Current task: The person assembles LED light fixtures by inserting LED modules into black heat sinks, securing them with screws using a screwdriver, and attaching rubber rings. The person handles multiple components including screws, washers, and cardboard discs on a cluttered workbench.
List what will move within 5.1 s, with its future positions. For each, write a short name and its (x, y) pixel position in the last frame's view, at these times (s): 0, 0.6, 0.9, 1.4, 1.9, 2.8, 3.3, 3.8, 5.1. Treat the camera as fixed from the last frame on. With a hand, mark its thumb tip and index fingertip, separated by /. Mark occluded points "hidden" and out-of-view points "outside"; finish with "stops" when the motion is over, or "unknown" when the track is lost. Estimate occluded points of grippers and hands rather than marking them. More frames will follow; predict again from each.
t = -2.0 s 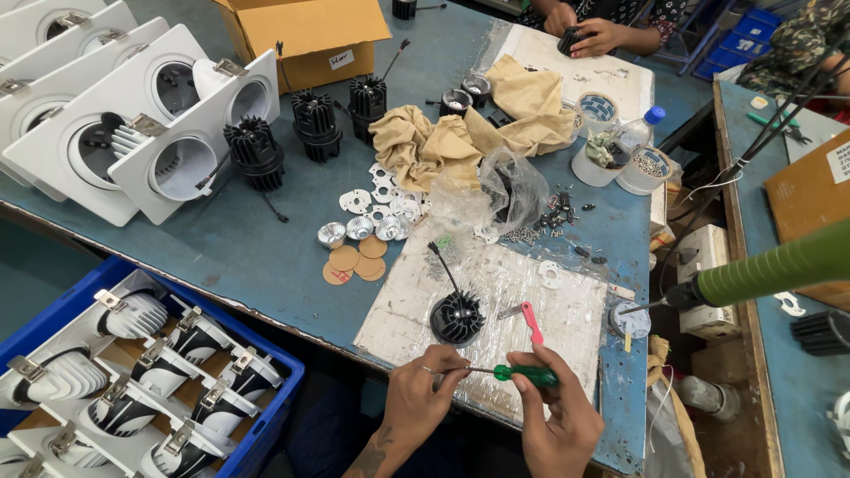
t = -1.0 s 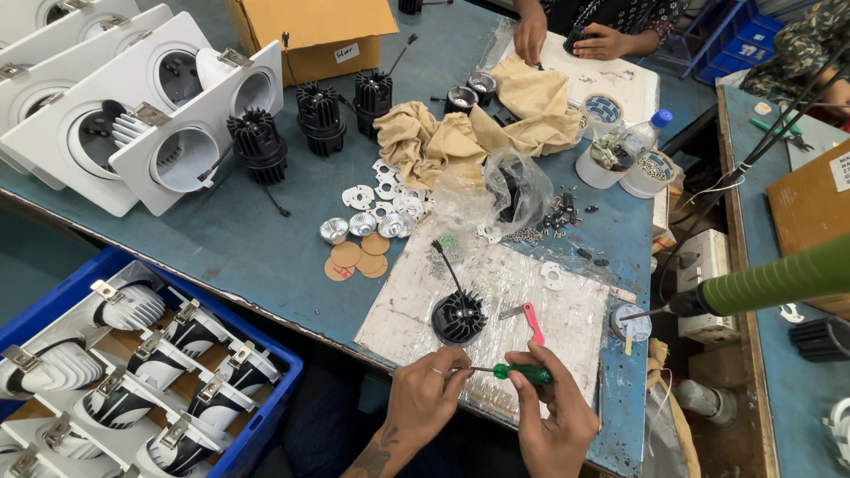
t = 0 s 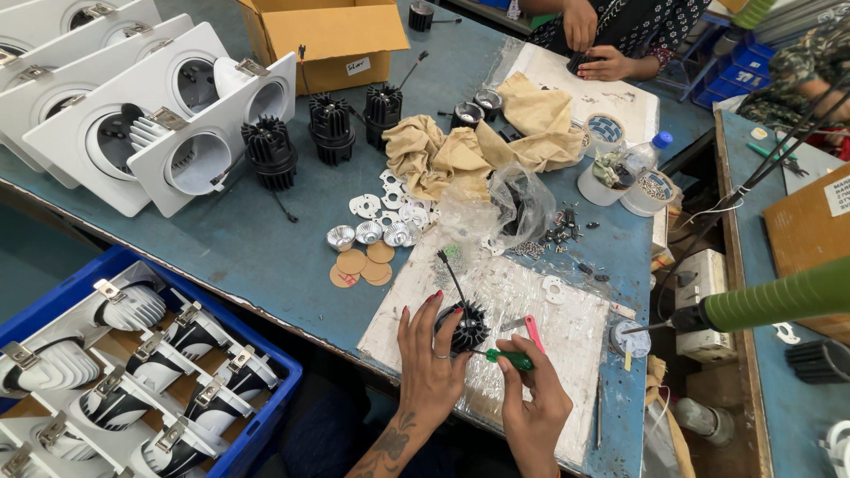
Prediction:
green-handled screwdriver: (502, 356) (495, 341) (484, 338) (471, 337) hidden hidden hidden (556, 330) (520, 356)
left hand: (468, 351)/(456, 310) (460, 354)/(467, 315) (457, 359)/(468, 316) (454, 357)/(467, 315) (455, 357)/(464, 316) (454, 359)/(463, 317) (453, 357)/(463, 315) (463, 363)/(441, 291) (469, 369)/(452, 315)
right hand: (504, 359)/(518, 337) (483, 343)/(493, 320) (492, 347)/(487, 321) (474, 330)/(478, 317) (495, 341)/(484, 329) (492, 352)/(501, 345) (488, 356)/(493, 355) (560, 339)/(551, 326) (518, 368)/(511, 356)

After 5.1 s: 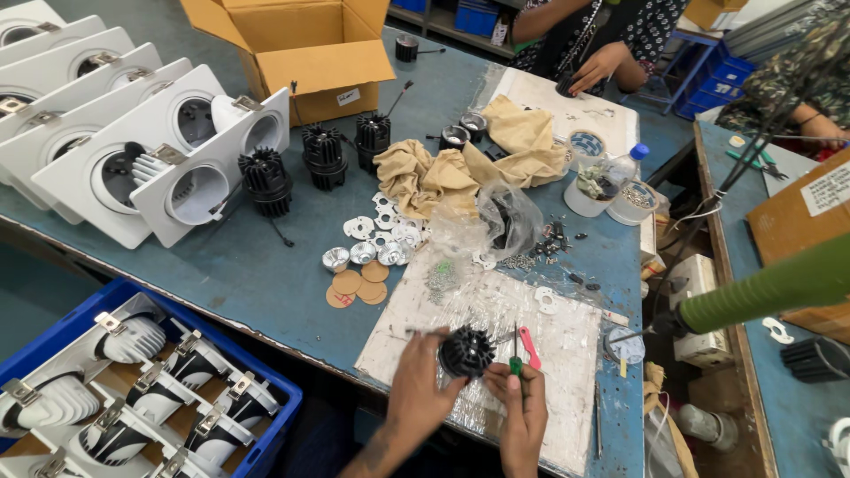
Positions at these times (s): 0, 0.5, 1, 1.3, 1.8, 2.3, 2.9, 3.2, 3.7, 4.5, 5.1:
green-handled screwdriver: (515, 365) (526, 348) (522, 348) (530, 340) (538, 347) (531, 343) (529, 344) (530, 344) (530, 346) (535, 347) (564, 427)
left hand: (466, 381)/(445, 328) (433, 405)/(430, 358) (461, 382)/(479, 351) (458, 384)/(478, 352) (405, 322)/(415, 303) (426, 300)/(429, 294) (431, 297)/(435, 290) (429, 295)/(430, 290) (434, 295)/(431, 285) (418, 299)/(423, 289) (429, 393)/(436, 396)
right hand: (514, 377)/(507, 366) (525, 356)/(513, 348) (522, 358)/(513, 350) (528, 349)/(523, 341) (538, 358)/(533, 348) (529, 354)/(525, 345) (527, 354)/(522, 349) (527, 354)/(524, 350) (526, 356)/(523, 350) (532, 358)/(530, 349) (563, 441)/(569, 425)

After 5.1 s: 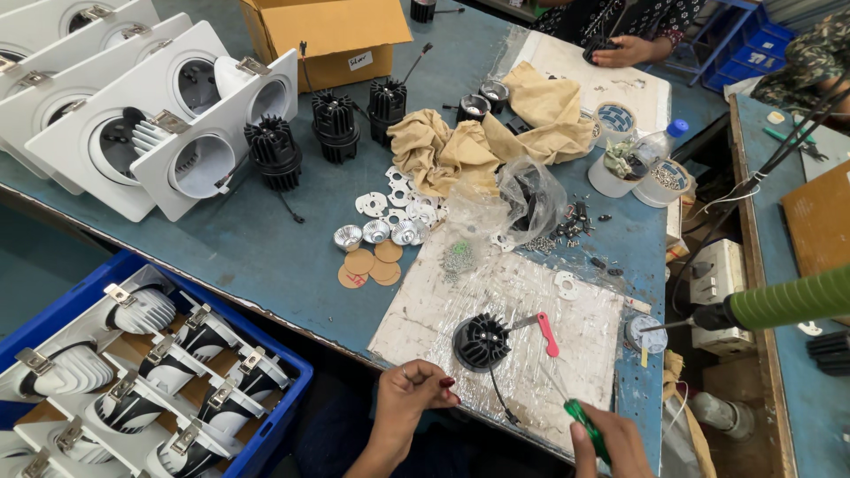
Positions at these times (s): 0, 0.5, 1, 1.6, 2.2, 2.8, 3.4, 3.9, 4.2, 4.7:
green-handled screwdriver: (578, 414) (506, 449) (507, 432) (509, 430) (512, 439) (506, 440) (504, 440) (500, 437) (498, 437) (497, 414)
small metal screw: hidden hidden hidden hidden hidden hidden (453, 291) (432, 310) (440, 351) (461, 390)
left hand: (442, 375)/(449, 378) (444, 376)/(455, 361) (465, 395)/(467, 375) (431, 341)/(435, 335) (433, 266)/(434, 260) (436, 253)/(441, 241) (453, 292)/(450, 289) (424, 310)/(426, 305) (430, 354)/(436, 345) (459, 392)/(456, 372)
right hand: (576, 428)/(583, 412) (513, 462)/(516, 439) (516, 450)/(512, 425) (519, 448)/(517, 426) (518, 450)/(519, 430) (513, 452)/(514, 432) (511, 454)/(512, 434) (509, 449)/(510, 433) (505, 450)/(505, 431) (504, 434)/(502, 403)

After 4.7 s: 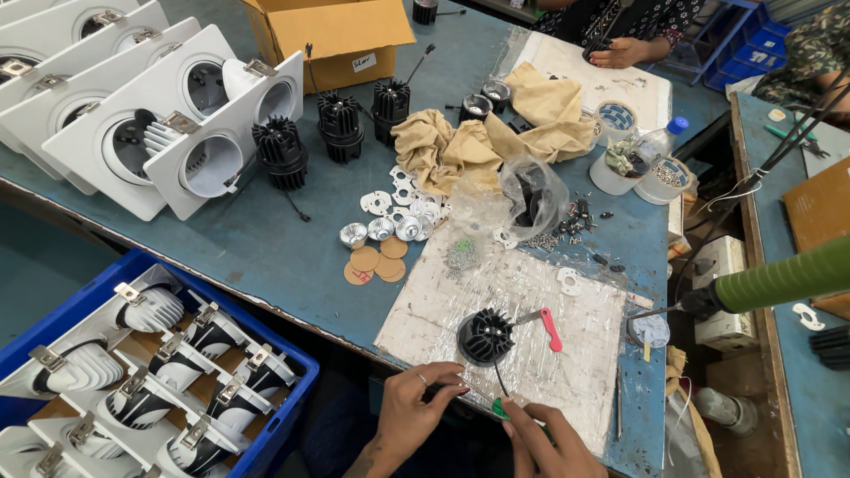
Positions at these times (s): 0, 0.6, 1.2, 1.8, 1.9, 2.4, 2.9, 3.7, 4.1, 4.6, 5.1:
green-handled screwdriver: (501, 409) (506, 409) (508, 412) (518, 390) (517, 386) (519, 380) (518, 366) hidden hidden hidden hidden
left hand: (463, 388)/(460, 367) (463, 384)/(459, 355) (467, 388)/(469, 361) (487, 366)/(473, 323) (488, 363)/(474, 320) (484, 358)/(478, 314) (484, 366)/(478, 309) (464, 364)/(486, 320) (493, 309)/(506, 286) (492, 302)/(500, 314) (493, 301)/(499, 314)
right hand: (507, 429)/(505, 399) (517, 429)/(509, 405) (518, 433)/(510, 404) (525, 409)/(516, 384) (524, 406)/(515, 379) (521, 398)/(508, 371) (518, 388)/(507, 360) (513, 364)/(517, 359) (505, 344)/(520, 338) (516, 363)/(498, 318) (512, 365)/(519, 362)

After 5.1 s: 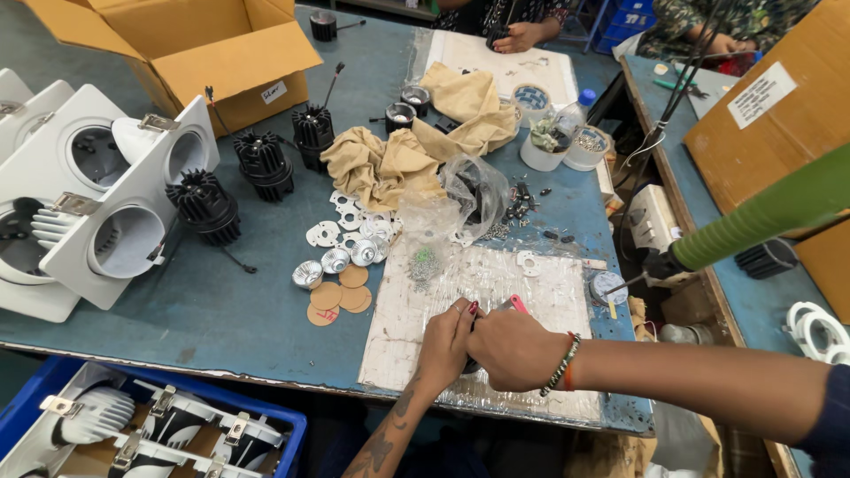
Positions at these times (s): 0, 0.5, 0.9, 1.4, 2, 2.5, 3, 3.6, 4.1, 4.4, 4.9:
right hand: (504, 363)/(509, 359) (508, 363)/(515, 351) (495, 369)/(500, 356) (514, 365)/(523, 356) (503, 363)/(509, 352) (497, 361)/(486, 331) (517, 364)/(524, 350) (500, 369)/(472, 327) (507, 361)/(510, 359) (490, 364)/(488, 345) (500, 384)/(520, 369)

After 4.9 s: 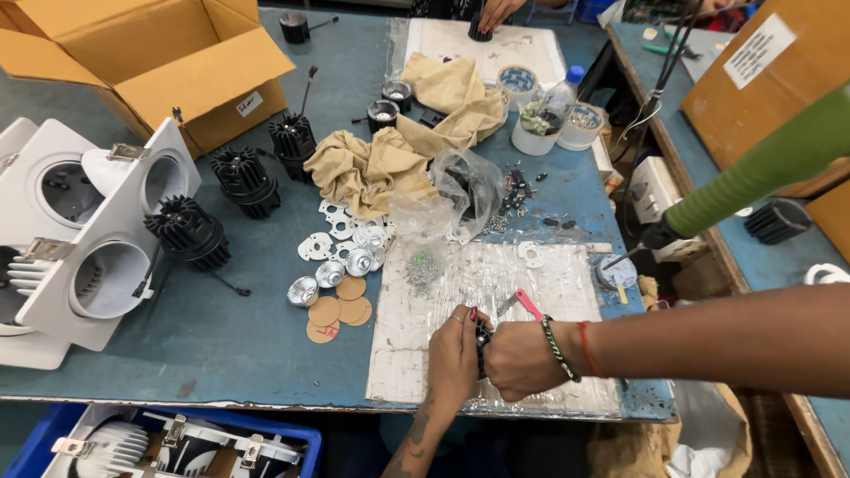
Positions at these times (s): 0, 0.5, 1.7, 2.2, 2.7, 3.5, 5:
black finned heat sink with wire: (481, 347) (481, 346) (498, 362) (500, 355) (500, 355) (497, 354) (498, 342)
left hand: (469, 312)/(482, 320) (470, 312)/(482, 321) (491, 336)/(476, 289) (495, 328)/(507, 319) (492, 329)/(505, 322) (489, 330)/(505, 323) (489, 337)/(502, 318)
right hand: (513, 386)/(531, 368) (513, 369)/(518, 371) (580, 405)/(547, 383) (567, 385)/(551, 375) (554, 386)/(541, 377) (535, 379)/(536, 377) (535, 372)/(545, 370)

